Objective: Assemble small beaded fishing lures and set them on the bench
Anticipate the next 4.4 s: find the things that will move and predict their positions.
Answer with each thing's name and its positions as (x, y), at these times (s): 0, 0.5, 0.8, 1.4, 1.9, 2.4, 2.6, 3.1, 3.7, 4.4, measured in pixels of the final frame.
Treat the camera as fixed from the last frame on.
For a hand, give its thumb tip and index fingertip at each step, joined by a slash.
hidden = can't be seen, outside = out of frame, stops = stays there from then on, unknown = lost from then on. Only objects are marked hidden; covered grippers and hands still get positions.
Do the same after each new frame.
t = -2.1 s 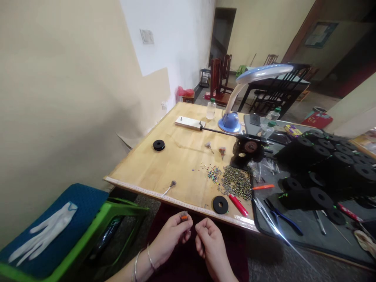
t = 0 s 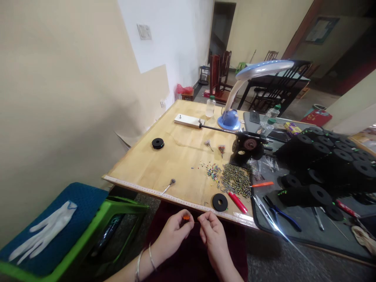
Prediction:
orange tassel-like bundle of line stoppers: (186, 217) (183, 217) (183, 211) (170, 194) (180, 210) (177, 205) (177, 210) (178, 214) (183, 214) (189, 171)
left hand: (194, 223)/(192, 227) (197, 222)/(195, 227) (192, 213)/(194, 216) (180, 192)/(183, 196) (195, 214)/(192, 220) (189, 206)/(187, 212) (188, 217)/(190, 212) (193, 217)/(190, 223) (194, 219)/(192, 226) (187, 172)/(190, 174)
right hand: (201, 214)/(201, 223) (198, 215)/(199, 224) (191, 226)/(196, 232) (199, 224)/(202, 229) (196, 222)/(199, 230) (199, 216)/(198, 226) (201, 214)/(199, 222) (200, 217)/(199, 221) (191, 222)/(195, 227) (213, 212)/(214, 220)

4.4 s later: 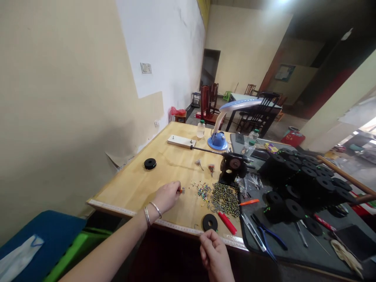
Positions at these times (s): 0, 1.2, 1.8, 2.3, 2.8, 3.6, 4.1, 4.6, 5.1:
gray tassel-like bundle with white stem: (161, 204) (161, 204) (161, 204) (161, 204) (161, 204) (177, 249) (175, 246) (173, 243) (172, 244)
left hand: (177, 192)/(181, 194) (161, 201)/(161, 200) (158, 206)/(158, 201) (158, 208)/(158, 202) (161, 207)/(164, 201) (185, 249)/(180, 257) (186, 250)/(180, 257) (184, 247)/(178, 253) (183, 248)/(178, 254)
right hand: (202, 233)/(204, 243) (203, 230)/(205, 234) (209, 229)/(210, 230) (217, 239)/(218, 239) (201, 239)/(201, 245) (182, 243)/(185, 253) (183, 243)/(184, 254) (183, 248)/(186, 262) (181, 248)/(183, 263)

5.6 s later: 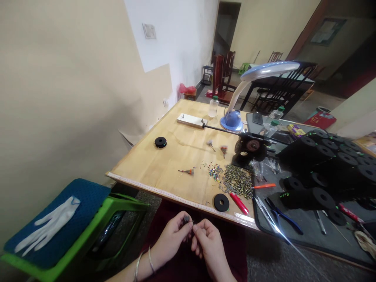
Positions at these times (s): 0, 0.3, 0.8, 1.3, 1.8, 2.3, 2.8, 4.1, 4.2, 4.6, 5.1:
gray tassel-like bundle with white stem: (186, 220) (186, 220) (187, 221) (190, 223) (187, 223) (184, 220) (184, 213) (185, 218) (185, 218) (188, 224) (190, 227)
left hand: (195, 222)/(190, 226) (195, 222)/(191, 226) (194, 223)/(190, 228) (197, 226)/(192, 232) (192, 231)/(192, 230) (196, 225)/(195, 226) (188, 213)/(191, 217) (194, 221)/(193, 226) (192, 222)/(194, 222) (194, 223)/(190, 225) (198, 225)/(191, 229)
right hand: (194, 221)/(196, 233) (194, 222)/(196, 234) (194, 220)/(196, 233) (199, 217)/(199, 225) (200, 218)/(201, 227) (197, 221)/(197, 227) (199, 235)/(201, 238) (193, 222)/(195, 227) (194, 222)/(197, 229) (198, 219)/(200, 227) (197, 219)/(197, 226)

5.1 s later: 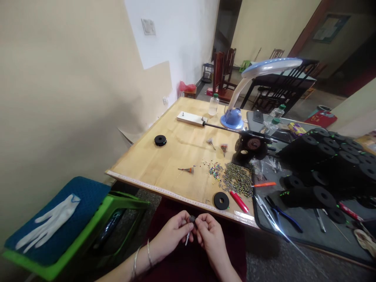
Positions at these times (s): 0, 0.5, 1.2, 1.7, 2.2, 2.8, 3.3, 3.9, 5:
gray tassel-like bundle with white stem: (190, 225) (190, 222) (189, 222) (189, 224) (187, 218) (186, 216) (187, 219) (188, 219) (191, 223)
left hand: (198, 223)/(191, 227) (198, 223)/(193, 225) (199, 224)/(191, 229) (200, 227)/(192, 231) (197, 219)/(192, 225) (193, 217)/(189, 223) (191, 219)/(189, 226) (191, 220)/(189, 227) (196, 226)/(195, 232)

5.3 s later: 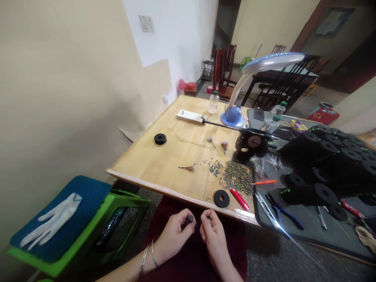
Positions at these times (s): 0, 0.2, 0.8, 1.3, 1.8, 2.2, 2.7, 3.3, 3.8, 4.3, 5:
gray tassel-like bundle with white stem: (190, 219) (189, 219) (187, 218) (185, 210) (181, 208) (183, 208) (182, 207) (170, 175) (169, 173) stops
left hand: (195, 223)/(194, 227) (193, 223)/(193, 227) (194, 219)/(195, 224) (189, 209)/(193, 211) (188, 211)/(191, 211) (195, 211)/(192, 218) (192, 208)/(191, 216) (169, 176)/(173, 179) (178, 169)/(180, 167) (223, 178)/(226, 180) (229, 177)/(230, 177)
right hand: (202, 212)/(202, 220) (201, 213)/(202, 221) (195, 219)/(197, 224) (197, 231)/(199, 234) (200, 219)/(202, 227) (198, 218)/(196, 224) (194, 211)/(192, 206) (202, 206)/(205, 213) (216, 209)/(216, 215) (225, 217)/(220, 219) (226, 217)/(222, 222)

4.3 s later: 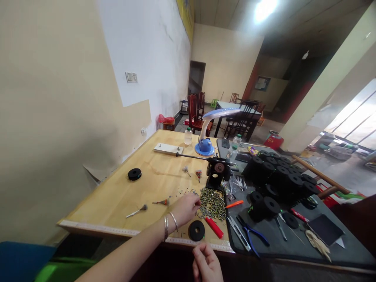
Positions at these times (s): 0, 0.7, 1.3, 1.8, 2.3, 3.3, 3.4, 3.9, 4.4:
small bead: hidden hidden hidden (200, 201) (177, 233) (174, 232) stops
left hand: (197, 206)/(200, 208) (204, 204)/(204, 204) (211, 204)/(212, 199) (200, 206)/(198, 206) (175, 227)/(176, 228) stops
right hand: (197, 247)/(195, 254) (200, 248)/(198, 258) (199, 249)/(198, 258) (198, 247)/(196, 257) (177, 238)/(176, 248) (171, 238)/(172, 249) stops

